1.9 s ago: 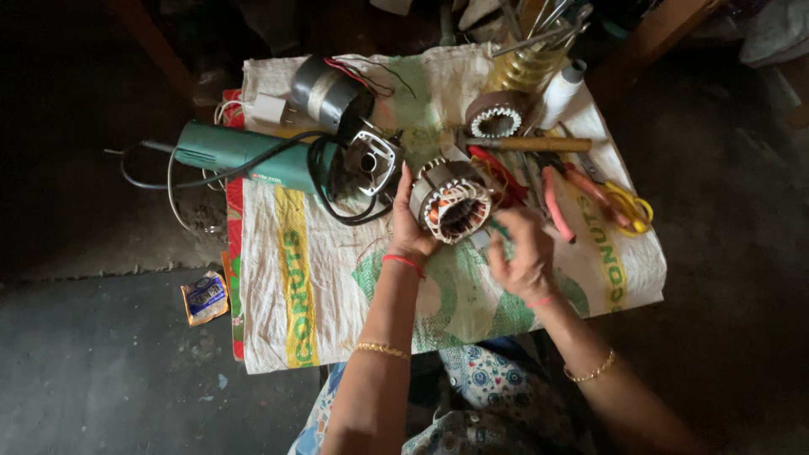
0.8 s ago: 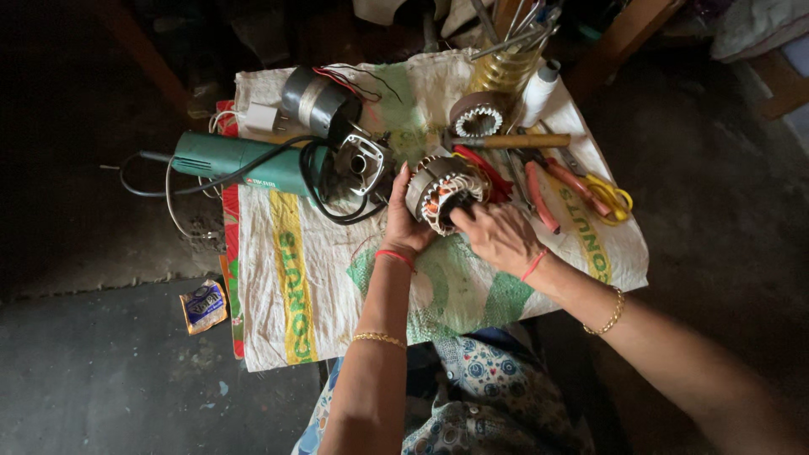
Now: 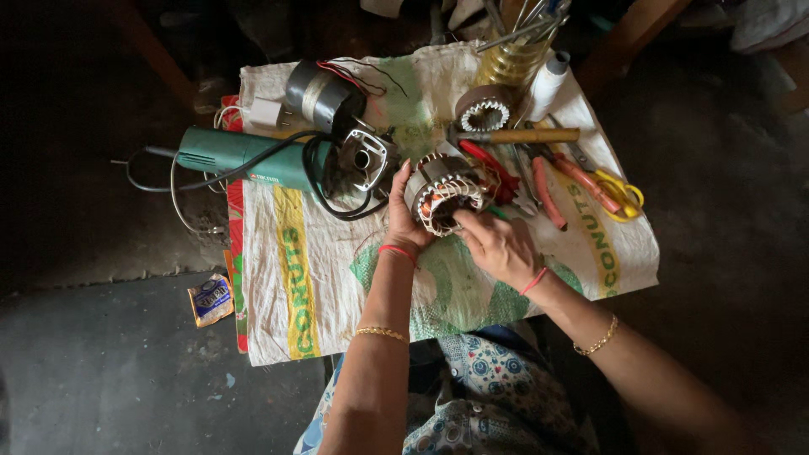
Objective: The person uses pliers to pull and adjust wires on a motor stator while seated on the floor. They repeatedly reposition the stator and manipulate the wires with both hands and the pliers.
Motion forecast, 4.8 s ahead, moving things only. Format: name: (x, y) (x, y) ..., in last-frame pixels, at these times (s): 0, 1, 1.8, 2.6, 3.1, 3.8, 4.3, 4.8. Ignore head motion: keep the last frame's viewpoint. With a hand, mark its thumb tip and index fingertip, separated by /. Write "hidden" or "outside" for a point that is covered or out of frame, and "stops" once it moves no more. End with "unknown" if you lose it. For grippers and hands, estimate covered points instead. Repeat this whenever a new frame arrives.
right hand: (463, 230)/(458, 213) (460, 234)/(458, 218) (458, 232)/(456, 217) (446, 242)/(450, 220) (443, 235)/(452, 215) (442, 240)/(449, 221) (483, 222)/(497, 190) (478, 204)/(499, 175)

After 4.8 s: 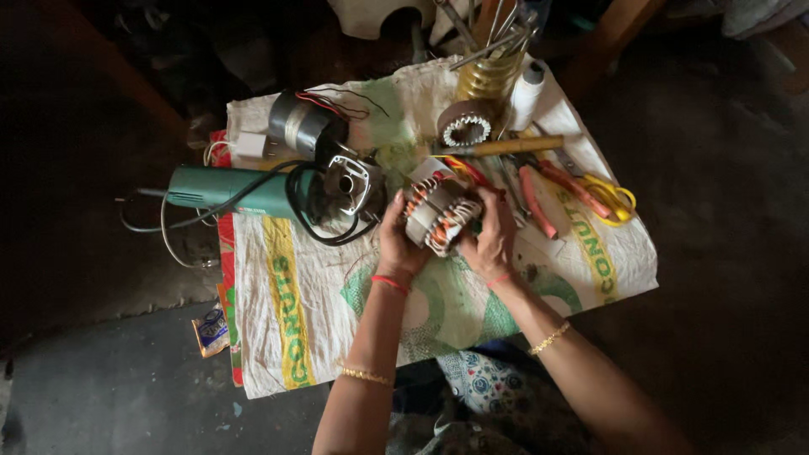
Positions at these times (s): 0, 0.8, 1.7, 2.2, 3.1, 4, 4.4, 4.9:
left hand: (397, 192)/(423, 182) (401, 219)/(395, 203) (447, 259)/(442, 232) (448, 248)/(418, 197) (452, 242)/(427, 216) (449, 241)/(423, 213) (446, 239)/(421, 212) (443, 238)/(420, 212)
right hand: (462, 219)/(479, 189) (460, 212)/(487, 183) (465, 214)/(484, 187) (458, 221)/(469, 199) (464, 218)/(471, 199) (471, 220)/(480, 196) (476, 209)/(480, 202) (466, 219)/(464, 220)

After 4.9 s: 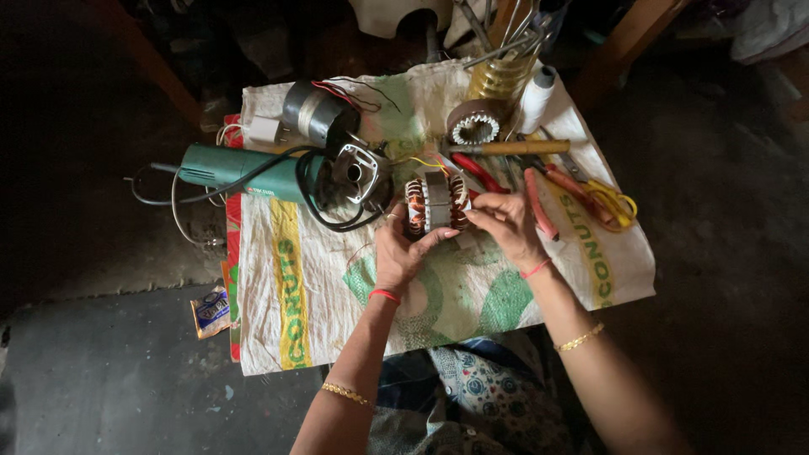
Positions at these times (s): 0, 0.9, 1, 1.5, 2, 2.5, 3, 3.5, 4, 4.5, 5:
left hand: (449, 230)/(427, 204) (447, 229)/(426, 205) (448, 229)/(427, 204) (451, 230)/(427, 206) (447, 229)/(425, 201) (454, 242)/(425, 204) (443, 243)/(431, 218) (426, 235)/(421, 227) (422, 237)/(413, 213) (420, 235)/(414, 228) (439, 203)/(431, 213)
right hand: (471, 215)/(470, 216) (463, 213)/(468, 215) (465, 215)/(467, 215) (467, 215)/(472, 217) (491, 190)/(487, 192) (492, 188)/(499, 188) (494, 189)/(499, 187) stops

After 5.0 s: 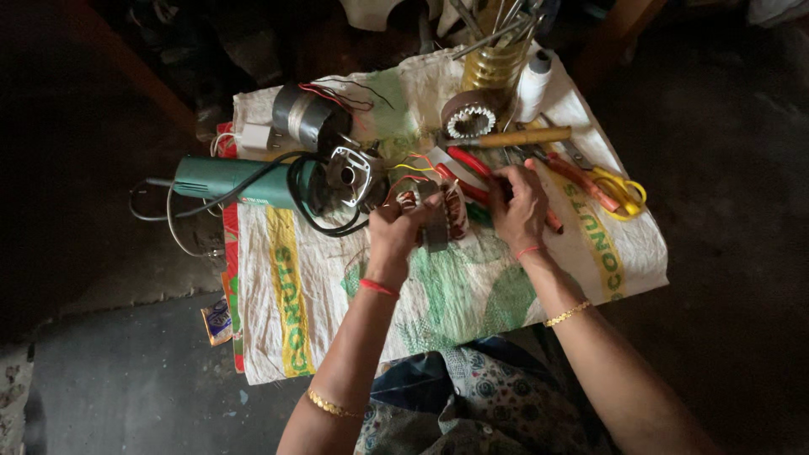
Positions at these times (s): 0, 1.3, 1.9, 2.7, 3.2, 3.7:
motor stator with copper windings and lead wires: (435, 212) (419, 208) (420, 207) (419, 209) (408, 210) (416, 211)
left hand: (433, 199)/(426, 210) (425, 238)/(417, 207) (424, 241)/(412, 214) (418, 240)/(400, 222) stops
right hand: (496, 181)/(498, 177) (494, 183)/(498, 178) (495, 184)/(497, 178) (466, 183)/(475, 174) (418, 191)/(436, 186) (448, 165)/(441, 169)

